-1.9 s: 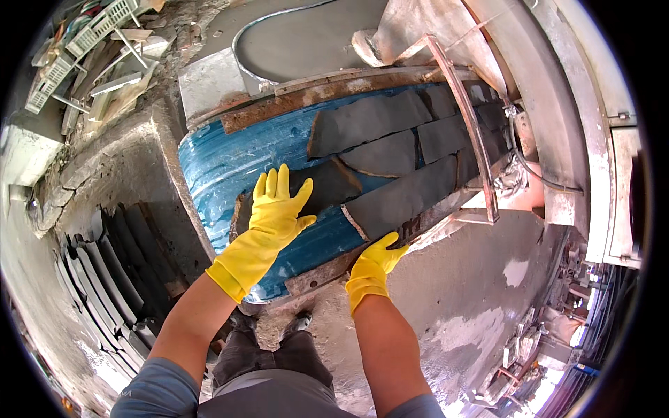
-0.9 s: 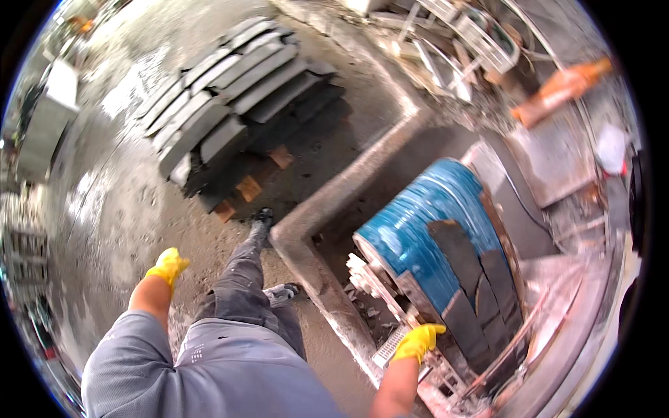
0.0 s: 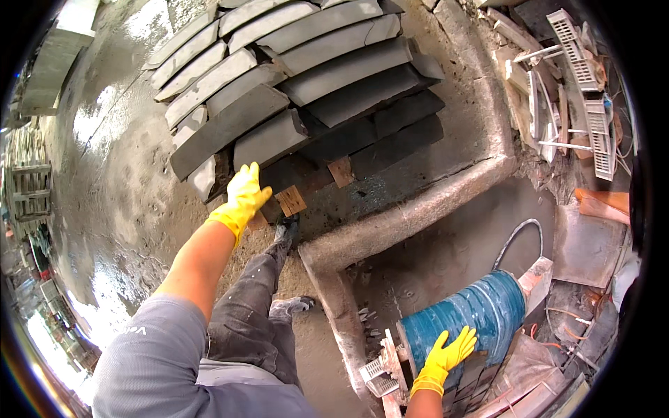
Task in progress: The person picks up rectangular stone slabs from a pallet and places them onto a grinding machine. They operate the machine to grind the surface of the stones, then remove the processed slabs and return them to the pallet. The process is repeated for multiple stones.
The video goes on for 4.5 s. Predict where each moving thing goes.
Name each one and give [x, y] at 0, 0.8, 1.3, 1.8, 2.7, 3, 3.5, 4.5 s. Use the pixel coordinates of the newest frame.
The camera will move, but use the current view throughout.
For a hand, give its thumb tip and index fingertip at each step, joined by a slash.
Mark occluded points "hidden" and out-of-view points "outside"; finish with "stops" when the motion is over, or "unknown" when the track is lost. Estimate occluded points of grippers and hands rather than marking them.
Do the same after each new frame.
short grey stone slab: [274, 176] [283, 137] [290, 212] [419, 358] [452, 402] [456, 396] [492, 359] [499, 351]
left hand: [267, 192]/[250, 166] [268, 166]/[260, 131] [279, 228]/[286, 194] [383, 371]/[420, 345] [456, 392]/[459, 397] [464, 383]/[460, 393] [505, 349]/[500, 359] [480, 351]/[498, 347]
right hand: [449, 333]/[469, 326] [441, 335]/[463, 328] [442, 339]/[463, 338] [414, 407]/[405, 400] [410, 399]/[399, 394] stops

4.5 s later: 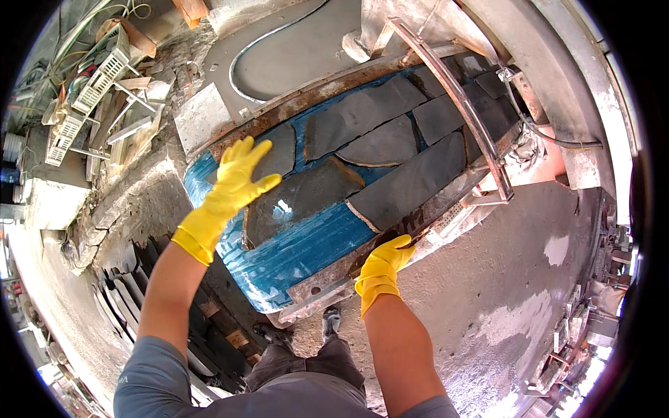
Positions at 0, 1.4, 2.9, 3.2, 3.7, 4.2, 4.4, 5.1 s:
left hand: [274, 185]/[270, 149] [339, 237]/[332, 203] [179, 231]/[163, 226] [260, 361]/[246, 361] [298, 390]/[296, 394] [237, 326]/[233, 327] [212, 299]/[215, 305] [215, 285]/[193, 290]
right hand: [406, 235]/[409, 243] [411, 233]/[411, 238] [406, 231]/[411, 240] [374, 250]/[392, 229] [349, 240]/[359, 216] [247, 250]/[231, 228] [246, 251]/[232, 228] [250, 259]/[243, 230]

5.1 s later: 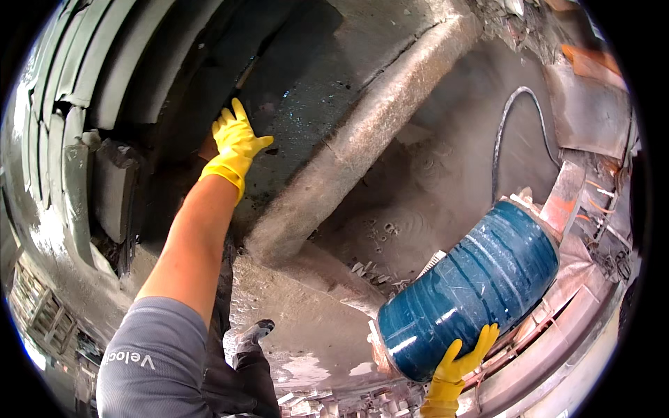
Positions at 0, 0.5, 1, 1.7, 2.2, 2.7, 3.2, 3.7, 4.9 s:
long dark stone slab: [284, 68] [292, 74] [278, 395] outside [472, 411] [486, 396] [500, 402] [491, 412] outside
left hand: [267, 140]/[231, 99] [277, 164]/[272, 137] [247, 394]/[224, 334] outside/[377, 411] [398, 366]/[450, 353] [396, 366]/[445, 354] [470, 353]/[494, 350] [468, 343]/[486, 340] [469, 335]/[489, 326]
right hand: [459, 339]/[488, 325] [459, 334]/[485, 320] [462, 328]/[490, 319] [425, 361]/[421, 347] [456, 361]/[457, 357] [455, 347]/[456, 353] [454, 350]/[457, 356] [456, 353]/[457, 355] [411, 374]/[415, 364]

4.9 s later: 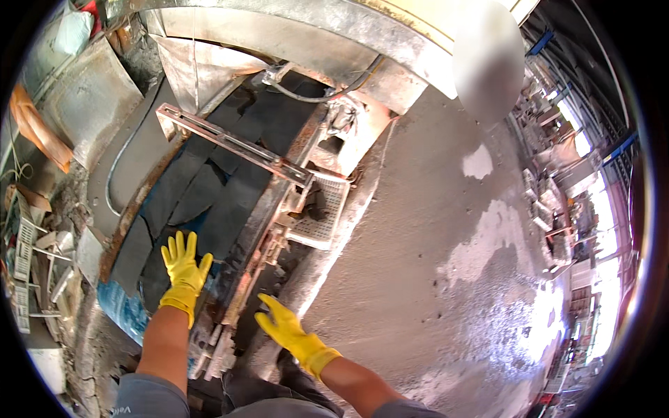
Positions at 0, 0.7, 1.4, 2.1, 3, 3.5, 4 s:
left hand: [208, 256]/[192, 233] [199, 260]/[182, 240] [374, 205]/[361, 193] [436, 94]/[433, 81] [411, 68]/[399, 67] [409, 66]/[394, 61] [412, 59]/[406, 49]
right hand: [263, 317]/[268, 298] [420, 309]/[417, 308] [434, 281]/[428, 283] [468, 190]/[464, 193] [431, 55]/[427, 52] [408, 32]/[404, 30] [404, 32]/[400, 27]

